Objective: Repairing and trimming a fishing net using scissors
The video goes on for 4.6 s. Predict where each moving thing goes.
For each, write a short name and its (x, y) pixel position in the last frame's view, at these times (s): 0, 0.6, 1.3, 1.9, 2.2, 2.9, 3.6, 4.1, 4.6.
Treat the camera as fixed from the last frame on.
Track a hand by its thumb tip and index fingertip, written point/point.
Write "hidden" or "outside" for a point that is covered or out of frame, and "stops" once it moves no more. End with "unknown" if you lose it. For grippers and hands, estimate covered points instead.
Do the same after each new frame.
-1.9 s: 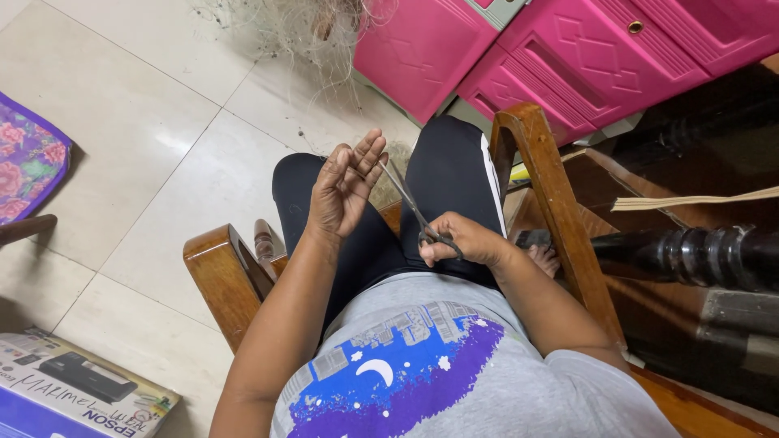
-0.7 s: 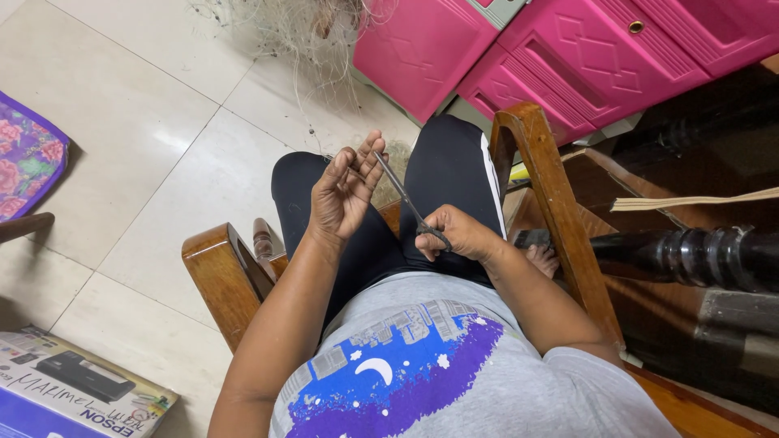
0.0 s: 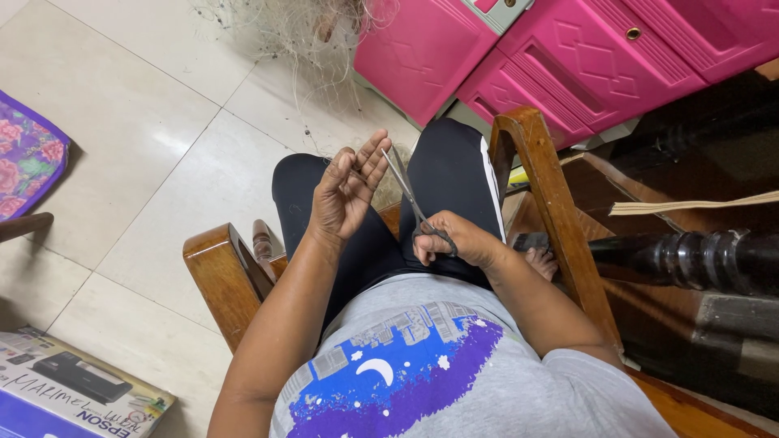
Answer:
black-handled metal scissors: (415, 208) (405, 204) (407, 180) (408, 127) (406, 123) (404, 117) (418, 98) (365, 73) (399, 103)
thin nylon fishing net strand: (354, 161) (355, 160) (338, 147) (337, 148) (336, 147) (337, 147) (333, 149) (345, 156) (329, 144)
left hand: (348, 158)/(355, 161) (347, 159)/(355, 162) (337, 146)/(340, 153) (337, 146)/(340, 152) (337, 149)/(339, 152) (338, 149)/(340, 153) (331, 151)/(335, 158) (342, 156)/(345, 162) (314, 149)/(325, 143)
right hand: (411, 246)/(422, 262) (404, 234)/(418, 258) (412, 223)/(437, 215) (431, 111)/(458, 119) (435, 92)/(461, 113) (472, 78)/(458, 112) (445, 127)/(456, 121) (338, 117)/(338, 115) (365, 147)/(371, 138)

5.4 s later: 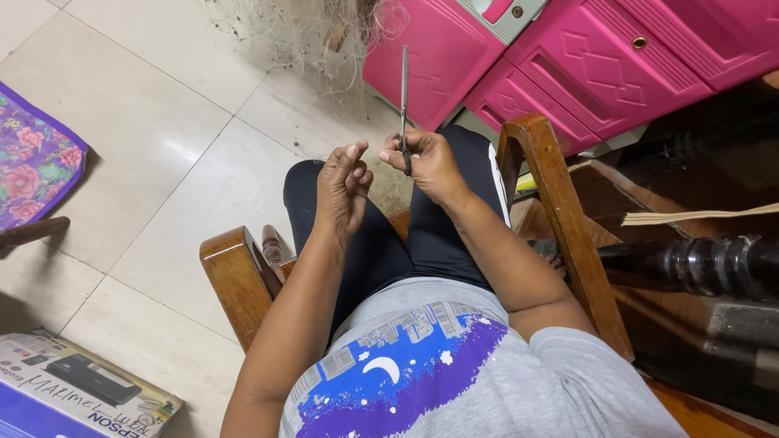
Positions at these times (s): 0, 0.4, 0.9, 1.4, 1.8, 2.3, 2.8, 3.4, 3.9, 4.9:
black-handled metal scissors: (403, 114) (407, 113) (418, 114) (423, 109) (420, 99) (407, 107) (412, 109) (416, 209) (410, 210) (414, 216)
thin nylon fishing net strand: (354, 152) (359, 150) (365, 150) (370, 151) (373, 153) (365, 149) (359, 150) (349, 146) stops
left hand: (357, 145)/(354, 149) (358, 145)/(355, 151) (361, 147)/(357, 152) (369, 148)/(365, 154) (372, 152)/(369, 156) (361, 147)/(360, 151) (355, 147)/(355, 151) (345, 148)/(347, 152) stops
right hand: (378, 155)/(383, 151) (380, 155)/(385, 151) (388, 156)/(393, 153) (386, 153)/(391, 152) (381, 141)/(382, 141) (384, 148)/(388, 145) (385, 152)/(390, 151) (418, 248)/(423, 252) (408, 246)/(424, 252) (417, 252)/(431, 265)

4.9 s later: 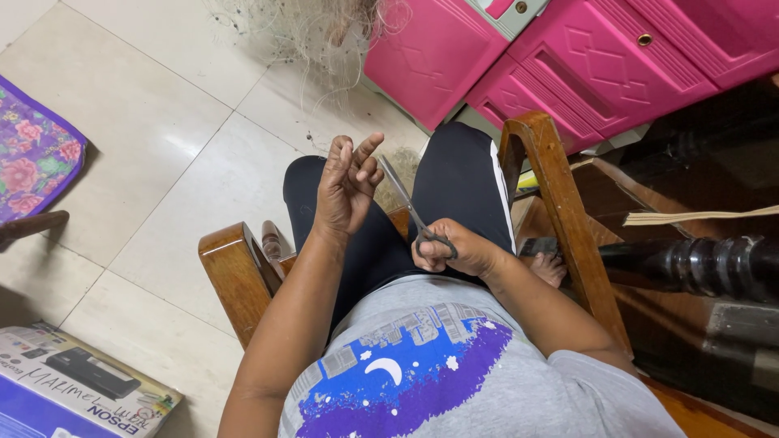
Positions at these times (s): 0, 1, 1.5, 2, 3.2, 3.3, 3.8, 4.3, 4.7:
black-handled metal scissors: (414, 214) (418, 218) (418, 218) (416, 219) (413, 218) (412, 218) (412, 213) (422, 190) (421, 182)
right hand: (417, 251)/(431, 263) (439, 244)/(443, 252) (442, 243)/(445, 266) (443, 246)/(446, 264) (435, 247)/(450, 256) (434, 248)/(449, 255) (431, 245)/(449, 257) (417, 229)/(434, 238) (418, 219)/(436, 231)

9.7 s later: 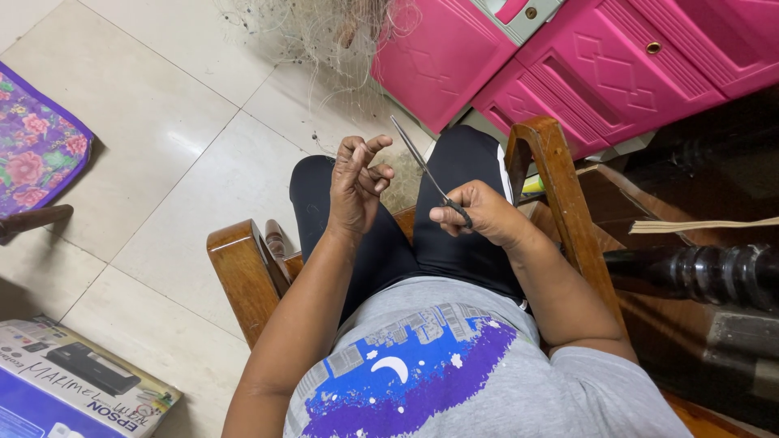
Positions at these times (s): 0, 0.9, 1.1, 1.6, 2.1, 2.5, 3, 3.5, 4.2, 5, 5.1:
black-handled metal scissors: (430, 175) (430, 172) (425, 172) (418, 170) stops
right hand: (429, 215)/(450, 232) (428, 210)/(450, 227) (424, 210)/(447, 226) (420, 208)/(440, 223) (421, 210)/(438, 222) (415, 215)/(436, 223) (414, 212)/(436, 221) (414, 215)/(434, 224) (413, 213)/(432, 222) (414, 214)/(438, 221) (414, 213)/(438, 222)

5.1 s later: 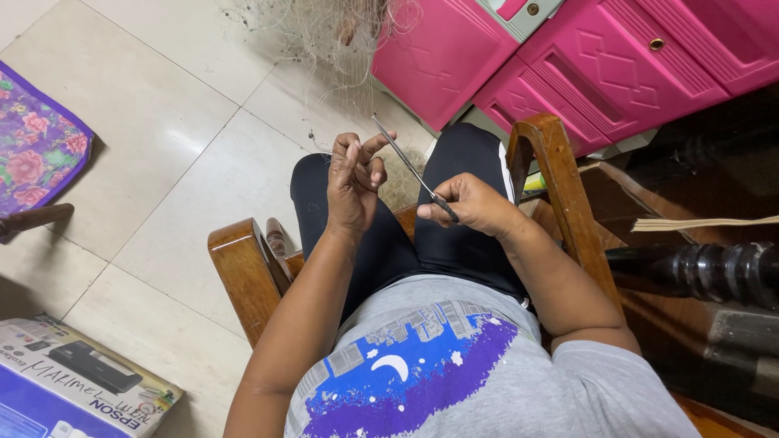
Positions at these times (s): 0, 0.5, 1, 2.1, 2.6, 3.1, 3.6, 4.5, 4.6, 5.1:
black-handled metal scissors: (414, 172) (422, 170) (423, 174) (421, 171) (423, 170) (421, 167) (422, 168) (429, 166) (426, 167) (414, 166)
right hand: (415, 213)/(439, 221) (426, 211)/(450, 215) (433, 204)/(459, 202) (428, 202)/(452, 204) (444, 201)/(461, 201) (443, 198)/(461, 197) (444, 197)/(463, 195) (429, 204)/(442, 222) (432, 202)/(438, 224) (424, 196)/(433, 225)

